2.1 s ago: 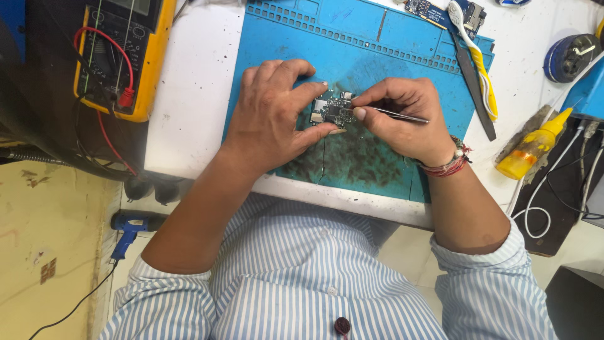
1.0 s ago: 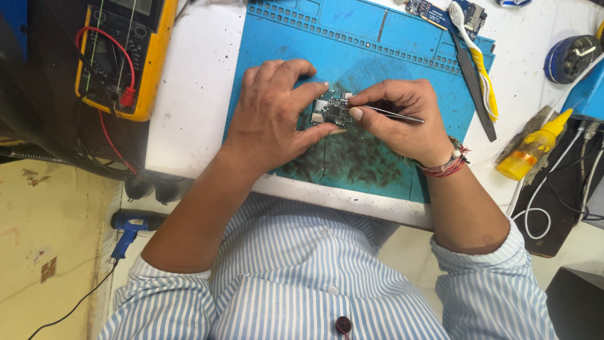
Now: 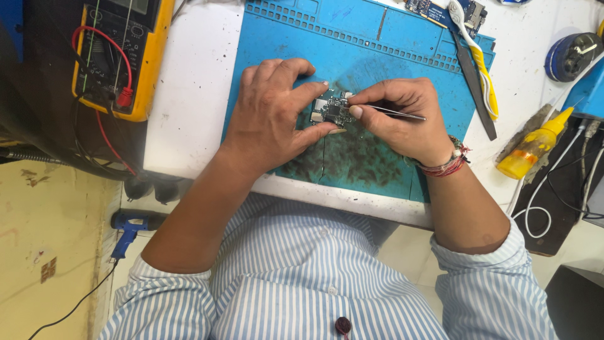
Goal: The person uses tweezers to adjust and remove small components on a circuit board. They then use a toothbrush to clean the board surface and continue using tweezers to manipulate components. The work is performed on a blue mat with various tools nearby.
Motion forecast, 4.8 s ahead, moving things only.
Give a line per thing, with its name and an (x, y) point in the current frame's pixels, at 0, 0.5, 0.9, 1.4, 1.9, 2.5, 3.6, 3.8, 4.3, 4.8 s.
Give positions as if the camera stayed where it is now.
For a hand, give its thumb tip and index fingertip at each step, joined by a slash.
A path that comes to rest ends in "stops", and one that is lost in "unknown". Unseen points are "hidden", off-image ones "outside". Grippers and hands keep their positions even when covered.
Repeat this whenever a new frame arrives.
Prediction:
right hand: (359, 112)/(354, 104) (361, 112)/(359, 107) (361, 113)/(361, 109) (362, 114)/(361, 111) (362, 117)/(361, 113) (362, 118)/(360, 114) (362, 119)/(361, 115) (361, 120)/(359, 114) stops

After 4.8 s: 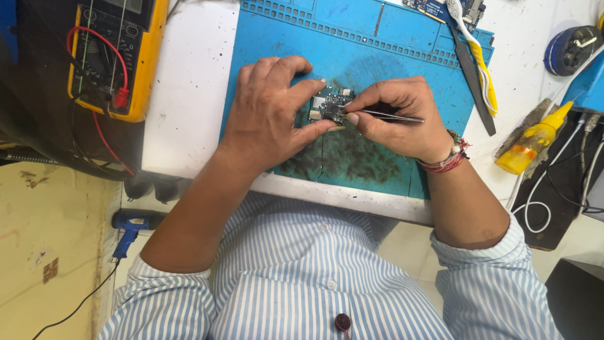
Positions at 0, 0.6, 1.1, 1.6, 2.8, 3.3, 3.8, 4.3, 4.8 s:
metal tweezers: (382, 115) (379, 112) (378, 114) (377, 116) hidden hidden hidden (429, 88) (385, 100)
left hand: (329, 130)/(319, 84) (329, 129)/(319, 85) (329, 129)/(319, 83) (328, 131)/(318, 85) (327, 143)/(310, 105) (328, 141)/(311, 101) (328, 141)/(313, 98) (331, 136)/(316, 91) (329, 133)/(315, 89)

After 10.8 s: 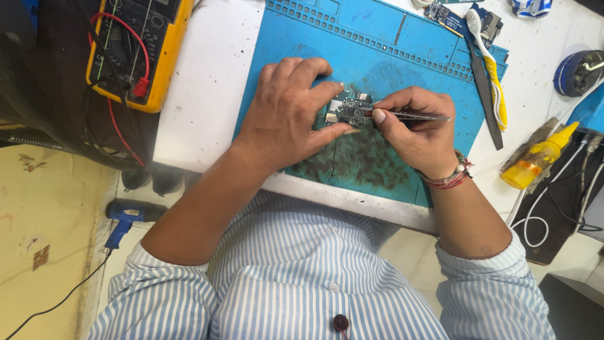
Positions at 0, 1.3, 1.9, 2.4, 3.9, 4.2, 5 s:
right hand: (379, 112)/(380, 111) (376, 113)/(377, 110) (375, 114)/(376, 111) (376, 113)/(377, 110) (369, 117)/(370, 108) (371, 110)/(369, 101) (373, 107)/(374, 100)

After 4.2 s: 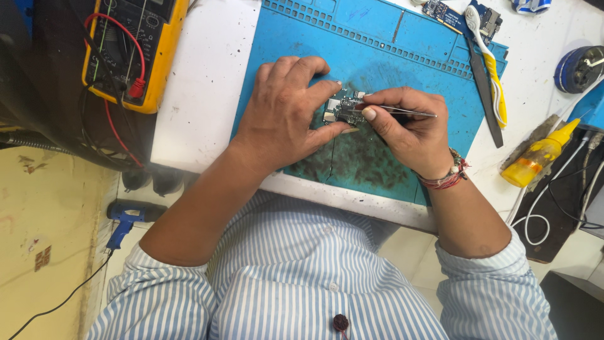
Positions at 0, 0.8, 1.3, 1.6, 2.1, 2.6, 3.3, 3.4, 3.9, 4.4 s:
metal tweezers: (393, 110) (396, 108) (451, 76) (453, 62) stops
yellow and white toothbrush: (490, 63) (490, 63) (490, 63) (478, 41) (437, 105) (399, 123) (390, 127) (396, 128) (401, 123) (389, 125)
right hand: (369, 110)/(367, 100) (371, 106)/(372, 99) (425, 70)/(432, 96) (485, 63)/(494, 56) (425, 97)/(430, 93) (381, 125)/(411, 120) (377, 127)/(409, 125) (380, 128)/(412, 127) (382, 125)/(412, 123) (375, 126)/(402, 123)

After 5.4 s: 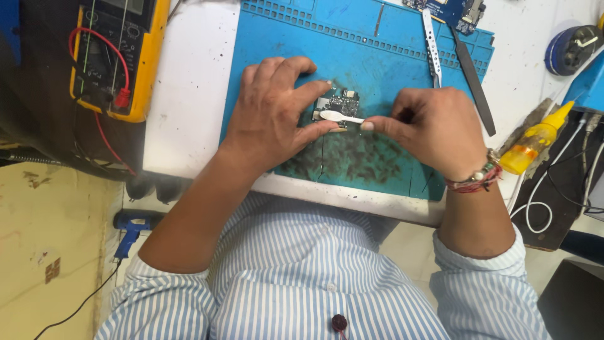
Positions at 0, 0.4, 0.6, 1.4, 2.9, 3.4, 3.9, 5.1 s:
yellow and white toothbrush: (382, 124) (385, 112) (389, 118) (371, 127) (393, 111) (373, 127) (391, 113) (374, 127)

